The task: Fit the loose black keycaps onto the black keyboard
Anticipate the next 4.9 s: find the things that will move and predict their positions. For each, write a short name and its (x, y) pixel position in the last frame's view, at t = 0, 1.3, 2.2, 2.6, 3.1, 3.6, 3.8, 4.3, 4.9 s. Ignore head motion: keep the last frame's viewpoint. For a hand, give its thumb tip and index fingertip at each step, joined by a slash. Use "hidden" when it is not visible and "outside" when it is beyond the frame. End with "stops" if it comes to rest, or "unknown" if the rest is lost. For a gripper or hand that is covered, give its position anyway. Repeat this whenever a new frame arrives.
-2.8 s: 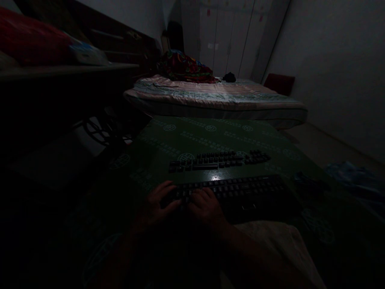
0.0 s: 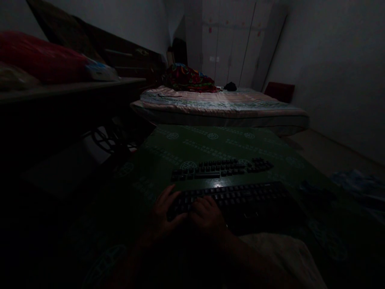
right hand: (189, 215)/(191, 220) (191, 214)/(193, 219) (250, 180)/(249, 176) (272, 177)/(273, 175) (274, 179)/(275, 178) (273, 181)/(275, 180) (272, 182)/(274, 182) stops

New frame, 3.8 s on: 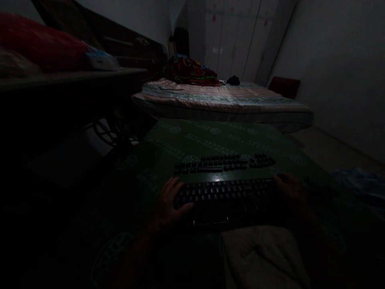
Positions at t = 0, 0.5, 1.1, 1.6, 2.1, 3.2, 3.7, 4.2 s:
right hand: (274, 177)/(275, 177) (273, 177)/(273, 177) (273, 178)/(273, 179) (273, 178)/(273, 180) (270, 174)/(271, 174) (206, 158)/(206, 160) (206, 159)/(205, 159) (202, 168)/(201, 169)

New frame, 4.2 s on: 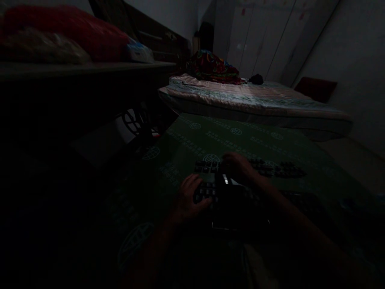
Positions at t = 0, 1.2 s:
black keycap: (223, 166) (218, 193)
right hand: (224, 167)/(222, 168) (217, 204)/(214, 204)

